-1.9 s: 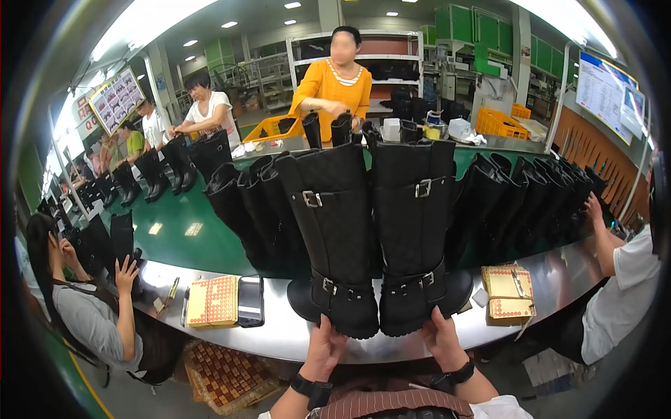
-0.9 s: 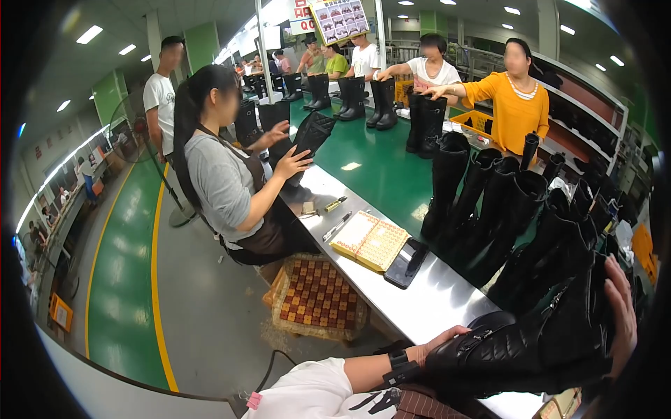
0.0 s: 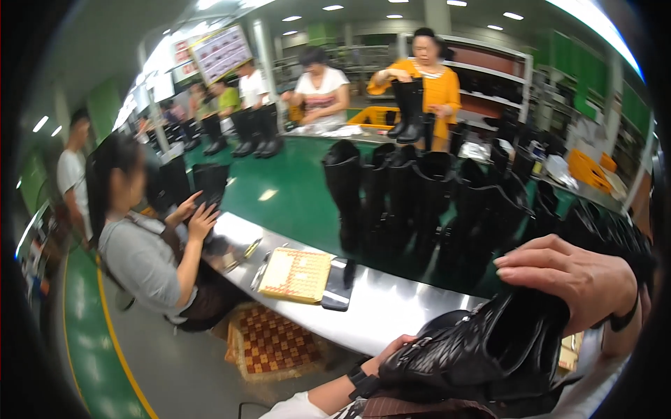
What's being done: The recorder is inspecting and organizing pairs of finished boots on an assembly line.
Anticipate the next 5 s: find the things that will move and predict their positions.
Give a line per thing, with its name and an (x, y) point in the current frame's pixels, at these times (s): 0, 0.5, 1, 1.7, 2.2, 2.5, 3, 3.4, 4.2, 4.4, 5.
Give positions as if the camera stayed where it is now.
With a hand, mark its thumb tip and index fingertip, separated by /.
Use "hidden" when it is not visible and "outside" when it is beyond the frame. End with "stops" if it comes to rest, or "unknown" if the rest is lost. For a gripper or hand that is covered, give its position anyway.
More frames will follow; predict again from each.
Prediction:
black buckled tall boot: (467, 351) (439, 373) (487, 150) (375, 123) (388, 151) (389, 153) (372, 143) stops
black buckled tall boot: (514, 377) (476, 393) (513, 166) (391, 123) (408, 148) (407, 151) (396, 145) stops
black quilted tall boot: hidden hidden hidden hidden hidden hidden hidden (483, 165) (483, 165) (479, 169) (486, 194)
black quilted tall boot: hidden hidden hidden hidden hidden hidden hidden (506, 170) (506, 170) (502, 179) (506, 194)
left hand: (415, 340)/(433, 344) (409, 355)/(422, 359) (373, 315)/(378, 309) (372, 336)/(374, 335) (380, 337)/(385, 340) (382, 338)/(385, 337) (388, 335)/(386, 334) (420, 349)/(415, 345) (364, 347)/(357, 347) (336, 350)/(327, 351) (345, 348)/(324, 350)
right hand: (536, 339)/(496, 273) (520, 370)/(475, 352) (594, 85)/(593, 75) (400, 98)/(412, 102) (400, 121)/(403, 109) (404, 129)/(412, 119) (459, 111)/(452, 101) (629, 173)/(623, 158) (488, 146)/(497, 145) (479, 162)/(496, 157) (501, 181)/(513, 179)

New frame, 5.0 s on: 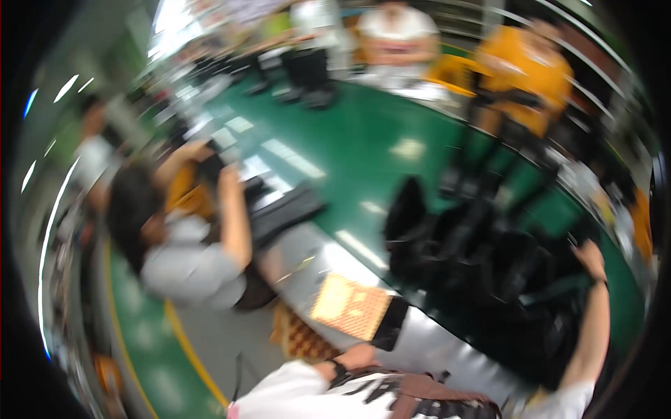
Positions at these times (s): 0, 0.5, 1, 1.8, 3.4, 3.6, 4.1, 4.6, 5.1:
black quilted tall boot: (556, 251) (566, 237) (564, 244) (561, 370) (392, 363) (391, 364) (353, 403) (357, 394) (350, 411)
black quilted tall boot: (571, 257) (586, 240) (577, 246) (571, 355) (491, 359) (484, 354) (529, 361) (494, 352) (553, 363)
left hand: (381, 366)/(363, 361) (386, 363)/(370, 366) (374, 364)/(365, 364) outside/(379, 413) (420, 392)/(413, 384) (421, 391)/(413, 382) (410, 416)/(409, 398) (418, 413)/(415, 396) outside/(409, 406)
right hand: (574, 248)/(584, 248) (577, 238)/(587, 238) (583, 228)/(590, 228) unknown

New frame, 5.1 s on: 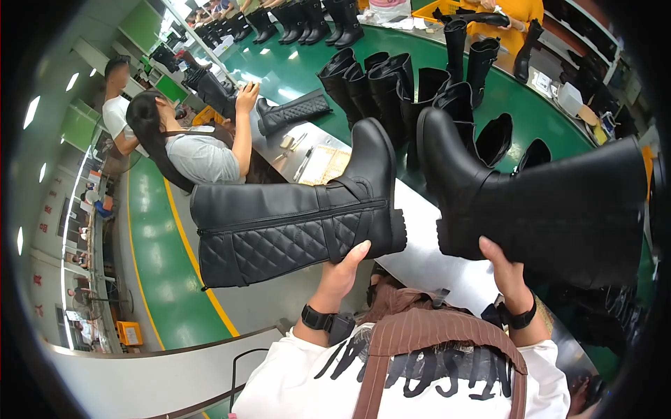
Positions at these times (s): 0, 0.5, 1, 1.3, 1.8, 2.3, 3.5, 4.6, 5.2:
black quilted tall boot: (304, 222) (345, 183) (340, 183) (335, 184) (358, 184) (335, 197) (450, 128) (409, 66) (417, 61)
black quilted tall boot: (529, 209) (531, 185) (531, 189) (535, 186) (518, 184) (530, 198) (537, 141) (488, 83) (494, 79)
left hand: (364, 247)/(361, 223) (378, 225)/(404, 201) (389, 226)/(405, 205) (394, 222)/(406, 197) (386, 233)/(413, 210) (416, 224)/(414, 195) (398, 193)/(421, 182) (371, 146)/(392, 133) (367, 131)/(393, 123)
right hand: (482, 243)/(482, 226) (518, 219)/(494, 201) (506, 232)/(488, 205) (492, 223)/(482, 216) (516, 225)/(490, 212) (454, 229)/(463, 196) (513, 194)/(481, 188) (507, 169)/(483, 154) (507, 164)/(481, 148)

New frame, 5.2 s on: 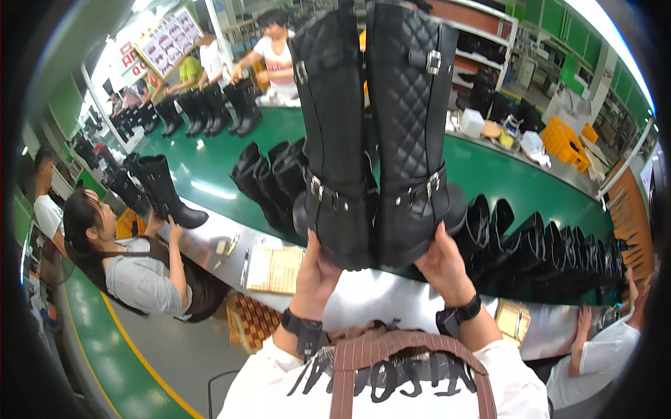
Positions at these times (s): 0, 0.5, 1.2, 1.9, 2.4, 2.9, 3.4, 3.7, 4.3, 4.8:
black quilted tall boot: (333, 147) (334, 156) (456, 114) (451, 159) (442, 154) stops
black quilted tall boot: (409, 147) (406, 160) (493, 132) (468, 160) (466, 150) stops
black zippered tall boot: hidden hidden (285, 176) (285, 176) (292, 170) (247, 102) (269, 225) (379, 280) (354, 289) (351, 287)
black zippered tall boot: hidden hidden hidden (293, 172) (310, 179) (278, 122) (315, 248) (403, 269) (431, 276) (443, 276)
left hand: (308, 234)/(329, 219) (377, 257)/(356, 224) (368, 224)/(390, 227) (327, 214)/(298, 191) (314, 186)/(305, 190) (280, 124)/(265, 122) (310, 266)/(288, 254) (395, 322)/(384, 306) (359, 316)/(340, 304) (342, 331)/(356, 308)
right hand: (440, 224)/(413, 217) (439, 236)/(503, 157) (563, 72)/(564, 44) (469, 137)/(480, 129) (480, 133)/(481, 128) (430, 263)/(431, 256) (413, 280)/(402, 248) (406, 277)/(400, 249) (455, 280)/(443, 272) (418, 337)/(405, 327)

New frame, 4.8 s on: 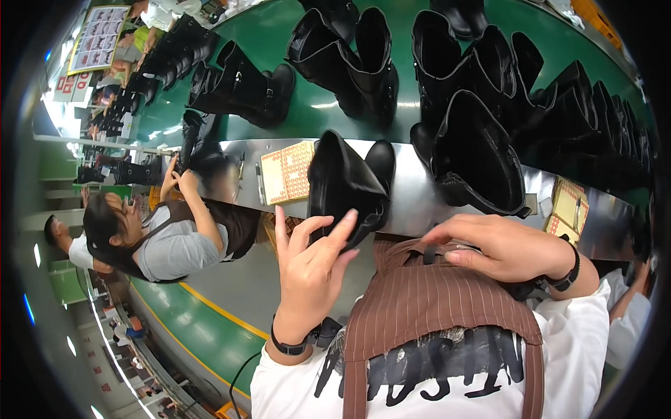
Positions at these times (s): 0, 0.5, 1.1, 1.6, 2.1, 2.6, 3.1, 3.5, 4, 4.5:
black zippered tall boot: (348, 189) (358, 194) (374, 200) (369, 208) (353, 206) (351, 207) (351, 194) stops
black zippered tall boot: (470, 155) (470, 155) (470, 155) (470, 155) (470, 155) (470, 155) (470, 155) (498, 171) (500, 178) (509, 189)
left hand: (350, 251)/(358, 220) (357, 251)/(362, 235) (374, 272)/(389, 258) (367, 292)/(385, 278) (386, 244)/(377, 223) (391, 225)/(382, 218) (409, 246)/(401, 241) (465, 205)/(449, 193) (464, 205)/(461, 215) (515, 230)/(509, 255)
right hand: (450, 256)/(432, 238) (503, 256)/(497, 248) (454, 227)/(451, 186) (399, 163)/(402, 174) (401, 210)/(403, 202) (393, 234)/(397, 239) (469, 210)/(476, 188) (491, 212)/(494, 193) (484, 207)/(474, 196) (483, 210)/(491, 183)

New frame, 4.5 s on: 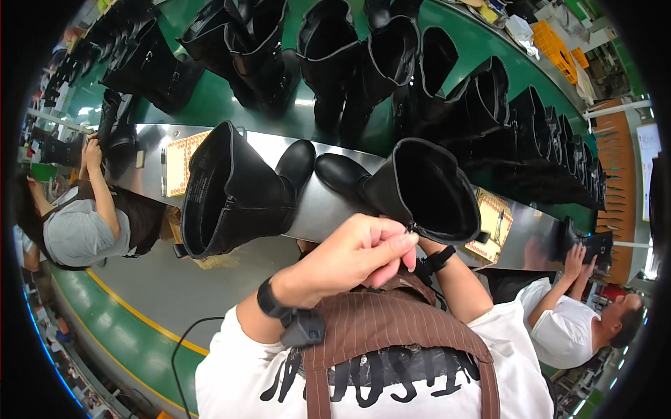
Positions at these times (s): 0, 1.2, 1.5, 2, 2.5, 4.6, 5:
black zippered tall boot: (243, 191) (187, 175) (199, 191) (263, 184) stops
black zippered tall boot: (409, 189) (559, 185) (580, 202) (445, 197) (433, 196) (453, 175) (453, 179)
small square cleaning pad: (447, 215) (447, 215) (447, 215) hidden hidden (403, 222) (470, 201)
left hand: (416, 239)/(410, 269) (242, 216)/(270, 173) (280, 214)/(277, 178) (306, 213)/(294, 205) (327, 230)/(326, 216) (368, 239)/(375, 196) (369, 239)/(376, 196)
right hand: (390, 217)/(402, 190) (411, 204)/(395, 169) (411, 211)/(400, 175) (404, 227)/(409, 208) (436, 215)/(448, 203) (397, 226)/(408, 229) (474, 194)/(475, 200)

